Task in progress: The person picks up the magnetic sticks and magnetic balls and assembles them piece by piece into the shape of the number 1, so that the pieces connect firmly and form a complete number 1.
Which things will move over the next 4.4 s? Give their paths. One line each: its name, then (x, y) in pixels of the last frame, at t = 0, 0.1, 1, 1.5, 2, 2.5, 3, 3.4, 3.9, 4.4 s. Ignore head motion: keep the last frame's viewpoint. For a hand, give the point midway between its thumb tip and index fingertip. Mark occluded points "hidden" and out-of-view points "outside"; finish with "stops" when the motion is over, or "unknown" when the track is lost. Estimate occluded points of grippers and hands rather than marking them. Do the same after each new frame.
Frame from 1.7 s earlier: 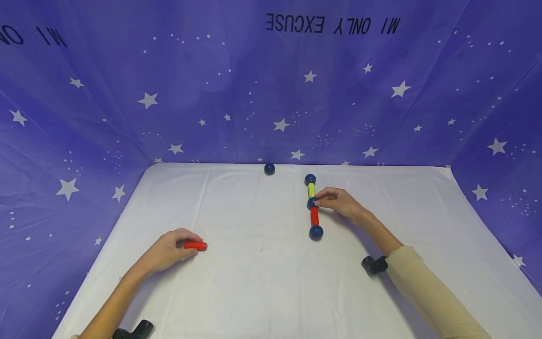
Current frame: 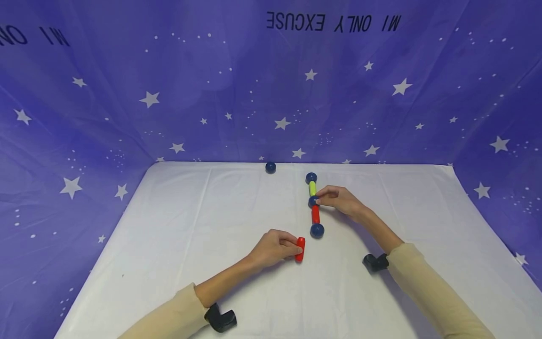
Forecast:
red magnetic stick: (300, 250) (305, 251) (318, 248) stops
left hand: (300, 250) (304, 251) (317, 250) (317, 250) (316, 249) (317, 249) (318, 249) (318, 249) (308, 238) (291, 211)

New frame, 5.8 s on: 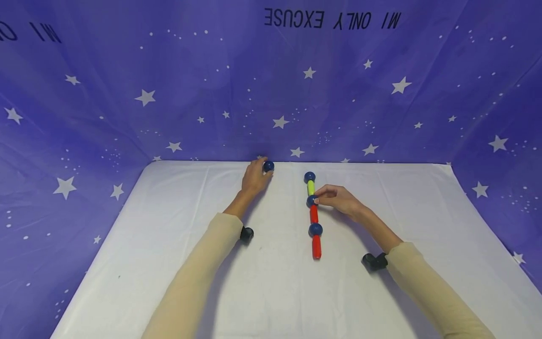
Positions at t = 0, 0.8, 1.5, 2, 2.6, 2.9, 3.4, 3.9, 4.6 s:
dark blue magnetic ball: (268, 167) (271, 172) (288, 192) (294, 212) (301, 228) (302, 235) (306, 248) (306, 252) (306, 254)
left hand: (268, 165) (270, 172) (286, 193) (293, 213) (300, 231) (302, 238) (306, 251) (306, 256) (306, 259)

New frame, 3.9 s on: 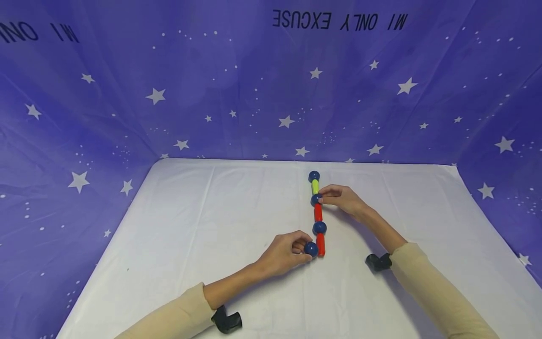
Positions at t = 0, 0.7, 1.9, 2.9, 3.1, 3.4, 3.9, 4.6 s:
dark blue magnetic ball: (311, 249) (311, 251) (315, 259) (316, 260) (317, 260) stops
left hand: (311, 253) (311, 256) (314, 263) (316, 263) stops
right hand: (318, 198) (323, 198) (327, 243) (322, 249) (322, 249) (322, 248) (321, 247) (321, 242)

